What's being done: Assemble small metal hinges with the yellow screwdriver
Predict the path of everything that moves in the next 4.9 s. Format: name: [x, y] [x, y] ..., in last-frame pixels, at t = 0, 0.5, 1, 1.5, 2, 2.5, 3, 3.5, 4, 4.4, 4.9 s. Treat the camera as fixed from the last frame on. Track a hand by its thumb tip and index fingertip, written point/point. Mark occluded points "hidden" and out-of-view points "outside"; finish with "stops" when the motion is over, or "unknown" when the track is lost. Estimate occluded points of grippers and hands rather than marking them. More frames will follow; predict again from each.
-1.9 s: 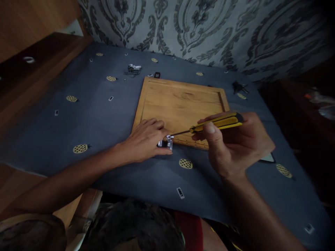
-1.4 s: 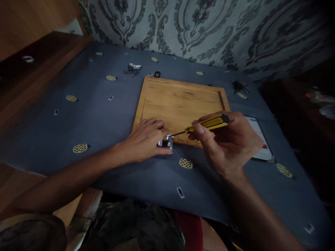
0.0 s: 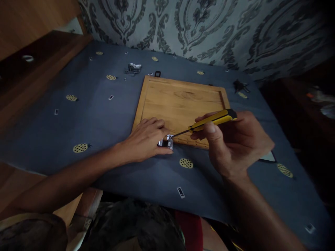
yellow and black screwdriver: [209, 122] [202, 123] [203, 124] [224, 122] [207, 122] [205, 127] [204, 123] [204, 125] [201, 128] [204, 125] [204, 127]
right hand: [202, 124]/[209, 121] [193, 127]/[199, 124] [190, 127]/[195, 124] [213, 123]/[220, 116] [198, 122]/[203, 121] [189, 130]/[199, 126] [193, 124]/[195, 120] [190, 130]/[195, 124] [190, 131]/[189, 124] [188, 130]/[197, 127] [188, 128]/[203, 133]

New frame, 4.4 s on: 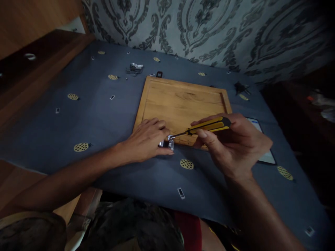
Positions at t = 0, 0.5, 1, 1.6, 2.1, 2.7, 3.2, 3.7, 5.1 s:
yellow and black screwdriver: [206, 126] [206, 129] [229, 126] [203, 128] [203, 127] [204, 127] [215, 126] [210, 125] [202, 126]
right hand: [190, 131]/[199, 128] [190, 129]/[205, 134] [218, 123]/[226, 127] [197, 123]/[203, 129] [192, 127]/[198, 133] [196, 127]/[198, 131] [212, 123]/[211, 123] [204, 125]/[204, 125] [189, 127]/[195, 128]

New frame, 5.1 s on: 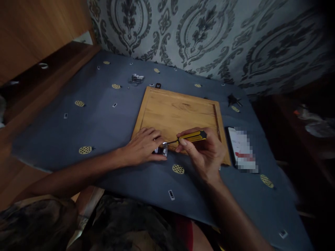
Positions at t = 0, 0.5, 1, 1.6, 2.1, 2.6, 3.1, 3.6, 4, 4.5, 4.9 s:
yellow and black screwdriver: [188, 138] [187, 138] [203, 142] [192, 137] [192, 136] [192, 136] [193, 138] [190, 138] [190, 139] [196, 138] [193, 138]
right hand: [178, 139]/[183, 139] [179, 139]/[179, 139] [193, 141]/[191, 138] [183, 136]/[183, 136] [183, 135]/[183, 137] [183, 135]/[183, 137] [185, 138]/[185, 135] [179, 137]/[182, 138] [178, 138]/[183, 140] [187, 137]/[188, 136] [182, 138]/[184, 136]

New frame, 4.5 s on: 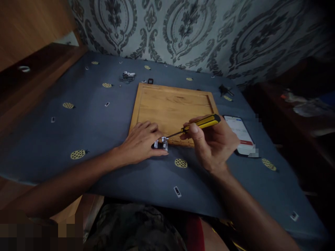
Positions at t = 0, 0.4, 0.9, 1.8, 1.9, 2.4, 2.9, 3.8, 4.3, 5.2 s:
yellow and black screwdriver: [198, 125] [194, 126] [192, 126] [208, 124] [206, 124] [199, 125] [192, 140] [191, 121] [188, 120] [209, 124]
right hand: [188, 125]/[188, 125] [183, 127]/[184, 126] [178, 129]/[179, 127] [197, 123]/[192, 125] [195, 124]/[190, 127] [188, 125]/[185, 129] [179, 141]/[176, 139] [182, 125]/[182, 123] [184, 121]/[180, 114] [203, 121]/[201, 120]

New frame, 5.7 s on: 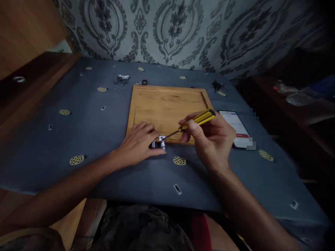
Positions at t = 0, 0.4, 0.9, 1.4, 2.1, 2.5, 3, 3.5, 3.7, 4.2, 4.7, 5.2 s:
yellow and black screwdriver: [194, 123] [193, 123] [183, 120] [177, 120] [176, 123] [174, 124] [188, 121] [184, 122] [180, 121] [171, 123] stops
right hand: [186, 121]/[188, 121] [185, 122]/[187, 122] [178, 123]/[176, 117] [170, 124]/[171, 118] [170, 129]/[168, 123] [161, 130]/[179, 128] [177, 120]/[193, 126] [174, 123]/[185, 122] [175, 124]/[172, 115] [157, 130]/[164, 122] [158, 134]/[162, 129] [156, 136]/[170, 129]

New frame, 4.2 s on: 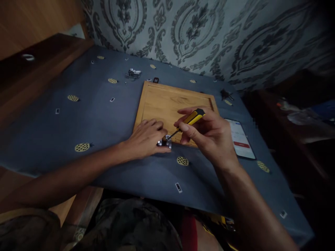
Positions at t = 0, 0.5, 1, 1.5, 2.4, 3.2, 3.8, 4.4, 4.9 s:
yellow and black screwdriver: [188, 121] [188, 123] [186, 123] [189, 123] [201, 124] [190, 121] [189, 123] [197, 123] [202, 125]
right hand: [175, 126]/[179, 120] [175, 131]/[176, 127] [171, 133]/[184, 128] [174, 130]/[190, 129] [197, 123]/[193, 121] [176, 124]/[184, 127] [172, 127]/[184, 127] [184, 122]/[193, 125] [193, 121]/[198, 127]

